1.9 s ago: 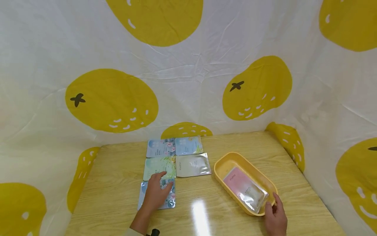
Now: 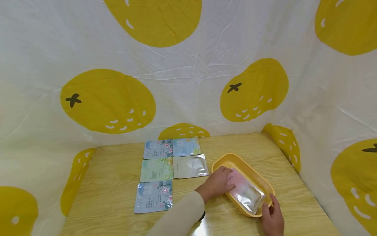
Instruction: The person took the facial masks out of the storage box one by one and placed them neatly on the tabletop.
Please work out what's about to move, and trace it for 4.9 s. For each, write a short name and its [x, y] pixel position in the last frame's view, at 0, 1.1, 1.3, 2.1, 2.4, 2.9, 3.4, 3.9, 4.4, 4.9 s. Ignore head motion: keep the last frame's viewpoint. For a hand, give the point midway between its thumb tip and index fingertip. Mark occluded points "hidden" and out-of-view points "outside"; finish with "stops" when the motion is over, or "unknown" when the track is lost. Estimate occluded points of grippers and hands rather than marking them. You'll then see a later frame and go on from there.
pink and silver facial mask packet: [243, 191] [242, 191] [243, 190] [243, 189] [243, 189] [241, 186] [239, 184] [233, 177] [227, 168] [210, 161]
left hand: [234, 181] [229, 188] [229, 187] [229, 179] [228, 178] [228, 176] [229, 177] [226, 174] [217, 167] [200, 163]

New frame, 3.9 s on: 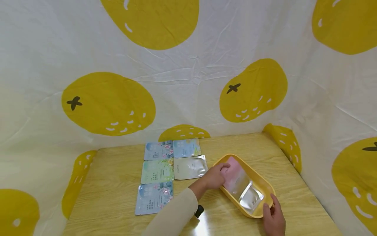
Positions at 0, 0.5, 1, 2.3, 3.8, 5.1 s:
pink and silver facial mask packet: [234, 177] [227, 169] [210, 161] [186, 174] [197, 192] [193, 193]
left hand: [226, 174] [218, 168] [200, 163] [174, 178] [186, 198] [185, 201]

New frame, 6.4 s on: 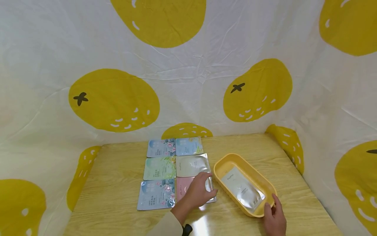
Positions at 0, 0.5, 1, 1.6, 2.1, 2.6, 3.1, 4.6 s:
white and silver facial mask packet: [243, 189] [243, 189] [243, 189] [243, 189] [243, 189] [243, 188] [244, 189] [236, 175]
left hand: [215, 184] [232, 180] [237, 182] [235, 187] [234, 189] [233, 190] [232, 184] [226, 173]

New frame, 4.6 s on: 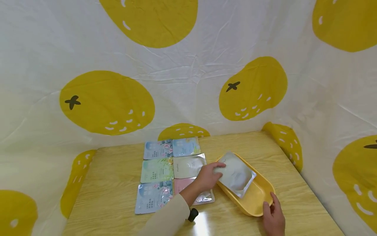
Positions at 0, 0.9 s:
white and silver facial mask packet: [234, 174] [204, 184]
left hand: [224, 172] [194, 189]

